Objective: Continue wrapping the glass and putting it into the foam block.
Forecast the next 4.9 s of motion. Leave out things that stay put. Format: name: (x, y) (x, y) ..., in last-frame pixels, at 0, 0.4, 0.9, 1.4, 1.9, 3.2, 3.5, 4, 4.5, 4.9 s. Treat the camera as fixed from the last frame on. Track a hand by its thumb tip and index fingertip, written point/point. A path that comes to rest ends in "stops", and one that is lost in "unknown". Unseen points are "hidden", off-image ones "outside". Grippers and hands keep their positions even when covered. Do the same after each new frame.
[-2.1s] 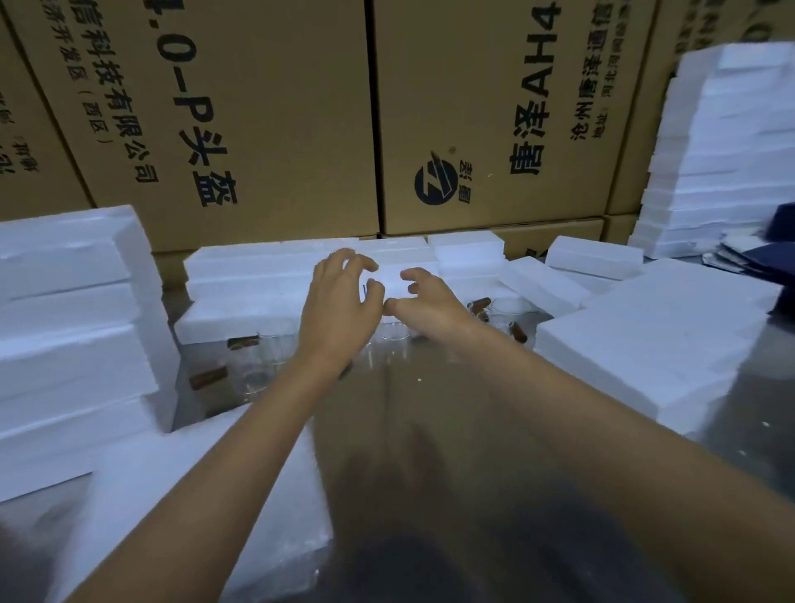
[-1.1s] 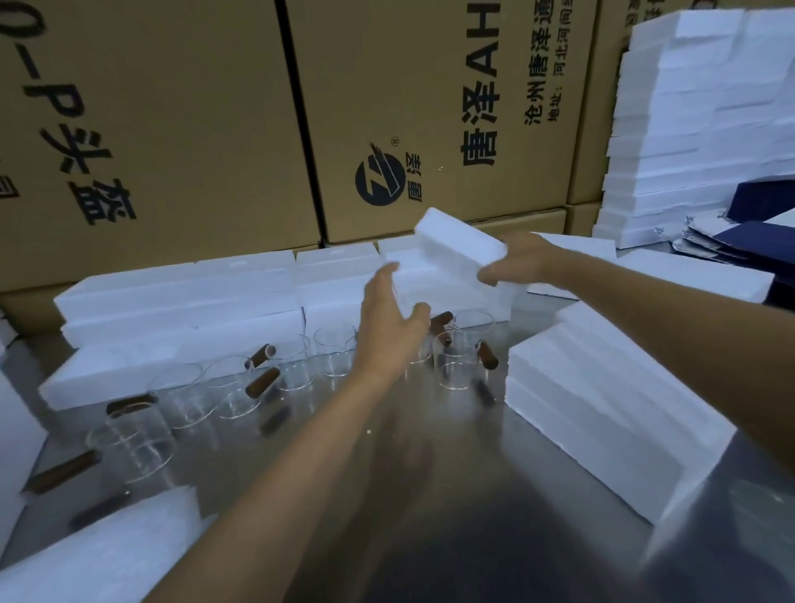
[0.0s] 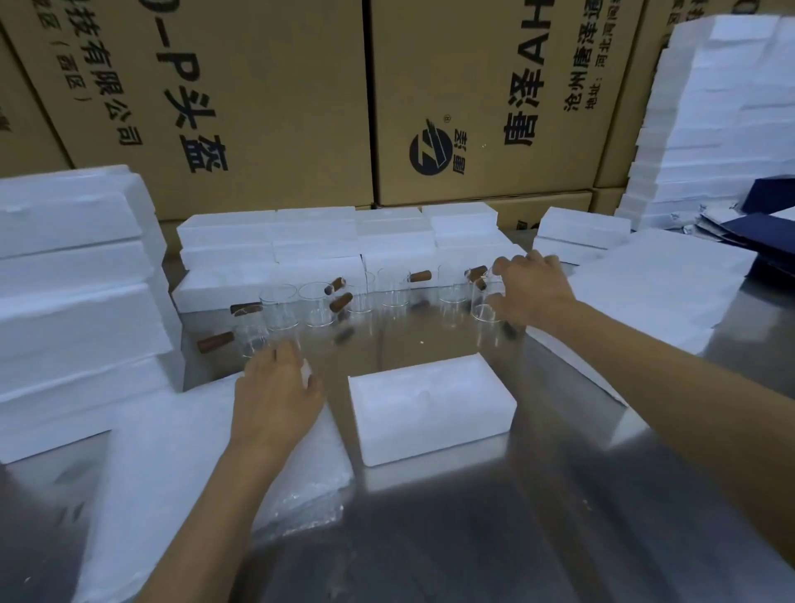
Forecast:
glass cup with wooden handle: (486, 302) (483, 299) (419, 322) (354, 267) (299, 354) (340, 341) (332, 326) (329, 324) (312, 334) (318, 326)
bubble wrap sheet: (199, 479) (213, 478) (238, 476) (292, 430) (289, 408) (355, 339) (354, 331) (344, 329) (349, 346) (364, 339)
left hand: (314, 372)/(297, 363) (319, 374)/(286, 391) (310, 380)/(275, 405) (281, 364)/(288, 376) (259, 311)/(273, 315) (282, 328)/(297, 295) (300, 327)/(308, 329) (319, 334)/(316, 305) (325, 319)/(329, 302) (292, 313)/(307, 297)
right hand: (489, 299)/(498, 273) (472, 302)/(488, 291) (451, 324)/(454, 326) (377, 280)/(372, 307) (328, 370)/(330, 370) (369, 328)/(333, 336) (370, 335)/(344, 319) (368, 328)/(343, 353) (337, 346)/(326, 371) (344, 345)/(344, 372)

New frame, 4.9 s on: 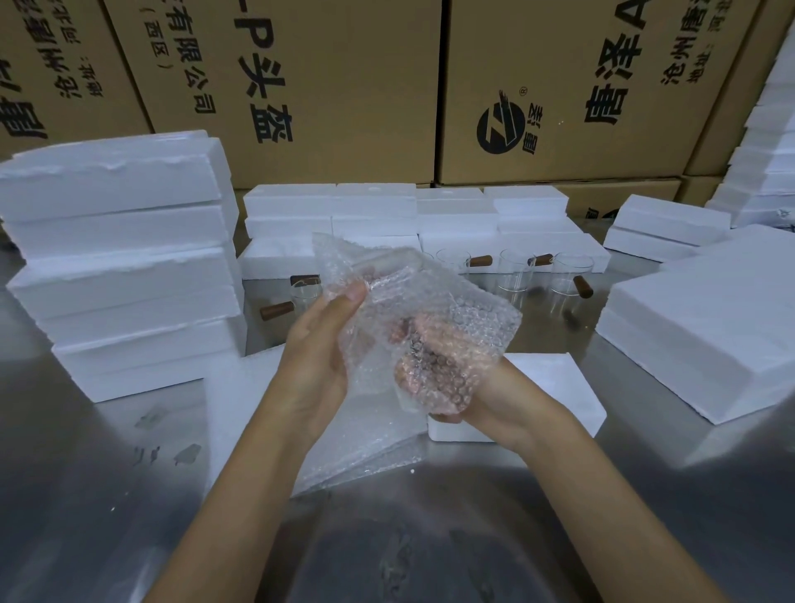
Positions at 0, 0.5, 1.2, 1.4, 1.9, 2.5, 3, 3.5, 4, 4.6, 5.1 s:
white foam block with cavity: (515, 395) (515, 395) (515, 395) (515, 395) (515, 395) (515, 395) (515, 395) (515, 395) (515, 395) (496, 362) (492, 367)
glass cup with wooden handle: (385, 305) (380, 320) (381, 318) (433, 344) (465, 380) (464, 392) (463, 399) (457, 402) (457, 395) (440, 329) (477, 343)
bubble wrap sheet: (416, 321) (404, 328) (416, 293) (446, 322) (467, 351) (462, 365) (466, 401) (459, 407) (457, 400) (446, 320) (482, 341)
left hand: (365, 288)/(375, 274) (374, 296)/(371, 278) (360, 287)/(381, 269) (422, 339)/(410, 304) (487, 416)/(456, 380) (464, 380)/(455, 386) (444, 379)/(457, 381) (468, 409)/(461, 389) (475, 414)/(464, 408) (453, 334)/(419, 286) (472, 354)/(474, 313)
right hand: (415, 326)/(414, 355) (400, 331)/(395, 352) (415, 325)/(401, 313) (447, 312)/(448, 313) (480, 343)/(500, 356) (473, 351)/(484, 344) (460, 356)/(471, 385) (475, 386)/(471, 398) (480, 386)/(473, 413) (548, 360)/(543, 337) (553, 358)/(540, 335)

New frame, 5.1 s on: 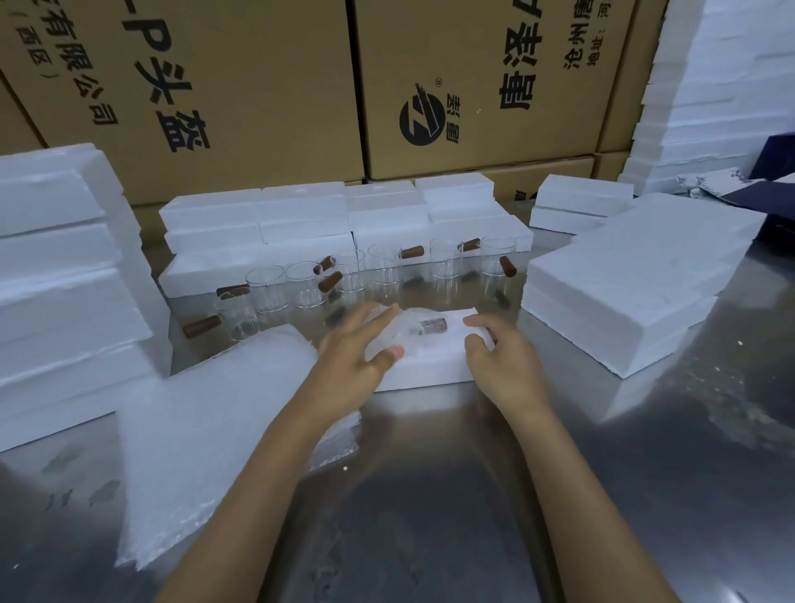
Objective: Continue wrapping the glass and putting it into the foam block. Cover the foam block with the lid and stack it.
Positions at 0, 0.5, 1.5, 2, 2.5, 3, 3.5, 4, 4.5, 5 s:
white foam block with cavity: (425, 354) (409, 342) (409, 342) (409, 342) (409, 342) (409, 342) (409, 342) (415, 350) (475, 286) (624, 244)
glass cup with wooden handle: (404, 333) (398, 331) (354, 307) (356, 312) hidden hidden hidden hidden hidden hidden
bubble wrap sheet: (407, 331) (404, 327) (358, 304) (360, 309) hidden hidden hidden hidden hidden hidden
white foam lid: (303, 200) (303, 200) (299, 202) (332, 202) (380, 286) (395, 298) (405, 307) (408, 306) (472, 237) (621, 207)
left hand: (399, 345)/(398, 304) (394, 340)/(396, 299) (362, 318)/(356, 287) (358, 320)/(337, 280) (336, 281)/(322, 272) (342, 295)/(334, 276) (354, 319)/(346, 296) (355, 319)/(362, 312) (433, 242)/(415, 242) (629, 227)/(615, 236)
right hand: (478, 338)/(466, 318) (449, 295)/(445, 275) (340, 199)/(337, 190) (393, 213)/(394, 198) (451, 305)/(445, 286) (453, 300)/(452, 282) (448, 298)/(464, 290) (442, 299)/(448, 312) (526, 220)/(536, 238) (670, 188)/(671, 200)

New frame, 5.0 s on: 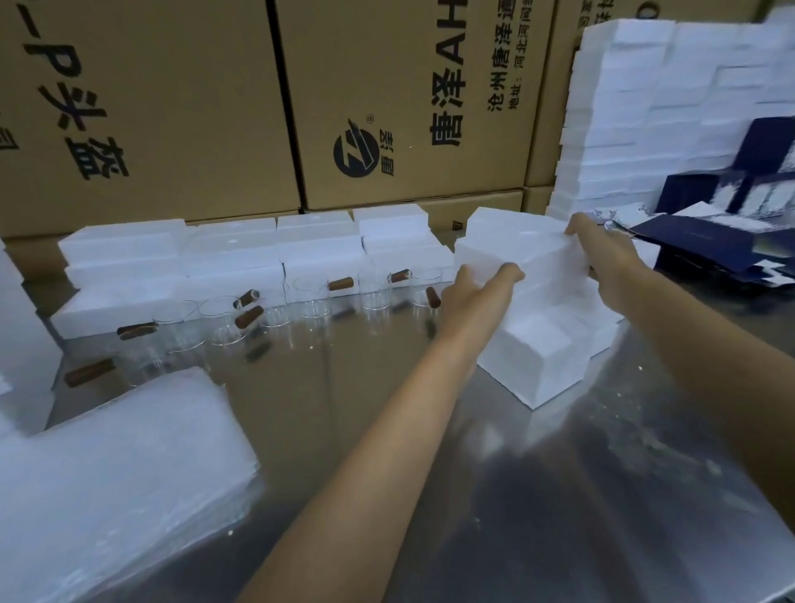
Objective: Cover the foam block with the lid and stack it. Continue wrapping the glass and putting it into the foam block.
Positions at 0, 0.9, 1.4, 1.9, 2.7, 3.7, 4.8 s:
white foam block with cavity: (325, 271) (325, 271) (314, 277) (307, 293) (278, 252) (230, 425) (230, 425)
glass cup with wooden handle: (311, 298) (311, 298) (311, 298) (311, 298) hidden (282, 319) (220, 358)
bubble wrap sheet: (124, 479) (124, 479) (124, 479) (124, 479) (124, 479) (153, 472) (171, 391)
left hand: (519, 264)/(510, 271) (319, 334)/(308, 318) (313, 335)/(303, 315) (315, 335)/(310, 317) (282, 294)/(261, 284) (216, 416)/(191, 421) (210, 335)/(218, 334)
right hand: (564, 225)/(570, 235) (355, 303)/(356, 274) (354, 289)/(347, 269) (339, 317)/(340, 282) (358, 261)/(346, 263) (328, 315)/(330, 284) (261, 359)/(259, 368)

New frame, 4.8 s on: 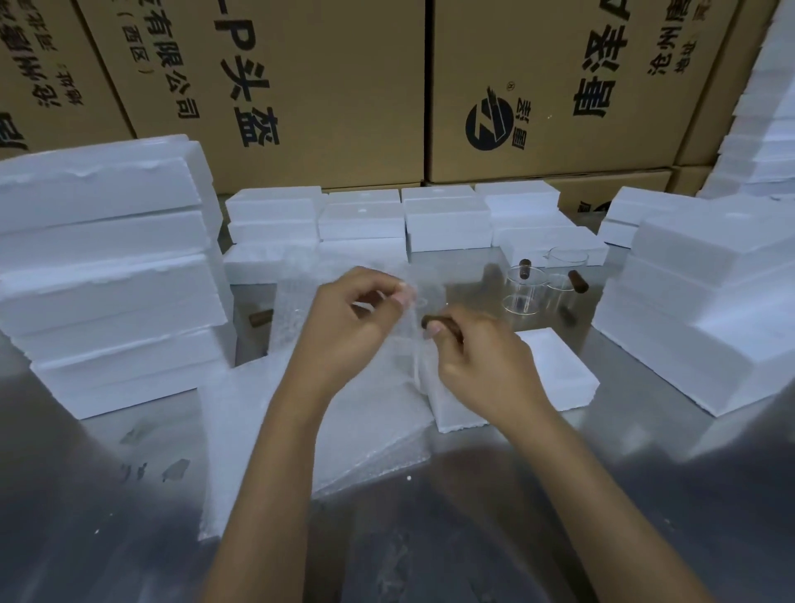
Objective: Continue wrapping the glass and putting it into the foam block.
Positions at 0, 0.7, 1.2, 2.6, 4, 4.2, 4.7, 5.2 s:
white foam block with cavity: (528, 377) (528, 377) (528, 377) (528, 377) (528, 377) (528, 377) (511, 376) (506, 382)
glass cup with wooden handle: (397, 317) (399, 301) (400, 320) (483, 367) (477, 407) (477, 408) (458, 312) (466, 354)
bubble wrap sheet: (348, 342) (408, 301) (414, 313) (489, 348) (475, 410) (475, 412) (467, 301) (475, 349)
left hand: (403, 294)/(414, 293) (376, 255)/(331, 239) (377, 270)/(359, 271) (499, 378)/(475, 329) (471, 371)/(455, 409) (502, 391)/(484, 395) (484, 330)/(454, 281) (476, 357)/(463, 305)
right hand: (436, 322)/(430, 332) (445, 314)/(419, 327) (440, 316)/(417, 310) (495, 311)/(516, 330) (510, 367)/(479, 378) (510, 368)/(474, 356) (562, 357)/(552, 341) (555, 363)/(548, 335)

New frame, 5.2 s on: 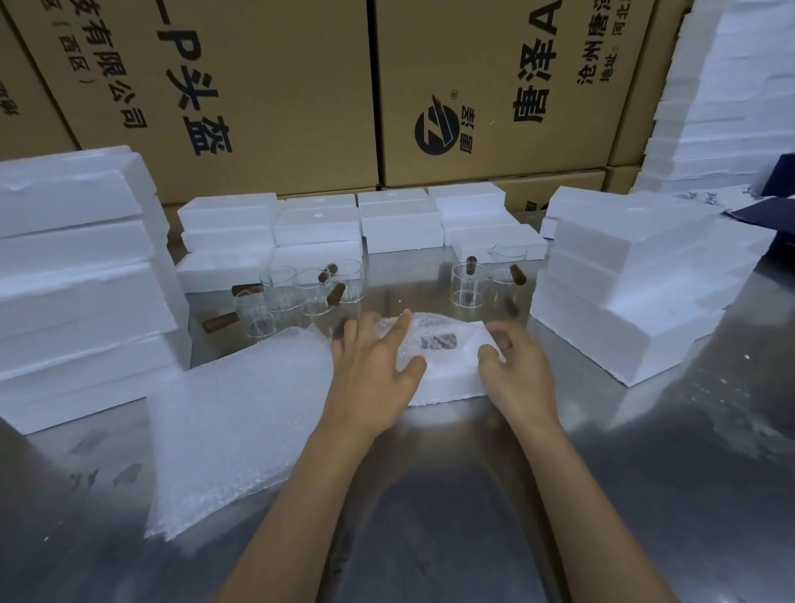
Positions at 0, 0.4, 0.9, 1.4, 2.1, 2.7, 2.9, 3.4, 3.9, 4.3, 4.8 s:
white foam block with cavity: (441, 367) (419, 361) (419, 361) (419, 361) (419, 361) (419, 361) (419, 361) (419, 361) (419, 361) (419, 361) (428, 375)
glass cup with wooden handle: (407, 344) (390, 340) (390, 340) (390, 340) (390, 340) hidden hidden hidden hidden hidden hidden
bubble wrap sheet: (416, 339) (398, 335) (398, 335) (398, 335) (398, 335) hidden hidden hidden hidden hidden hidden
white foam lid: (317, 261) (317, 261) (317, 261) (313, 261) (363, 231) (391, 317) (396, 319) (423, 309) (419, 326) stops
left hand: (417, 347)/(405, 300) (381, 286)/(368, 256) (325, 237)/(325, 208) (366, 276)/(340, 252) (414, 235)/(419, 221) (471, 342)/(463, 322) (454, 343)/(455, 296) (426, 374)/(409, 281) (413, 379)/(417, 296) (421, 367)/(417, 300) (417, 340)/(381, 299)
right hand: (490, 348)/(484, 324) (502, 316)/(487, 313) (507, 297)/(480, 304) (505, 298)/(479, 305) (503, 298)/(478, 307) (512, 297)/(484, 312) (494, 297)/(475, 311) (471, 275)/(448, 286) (468, 304)/(457, 321) (471, 303)/(455, 319) (475, 300)/(470, 318)

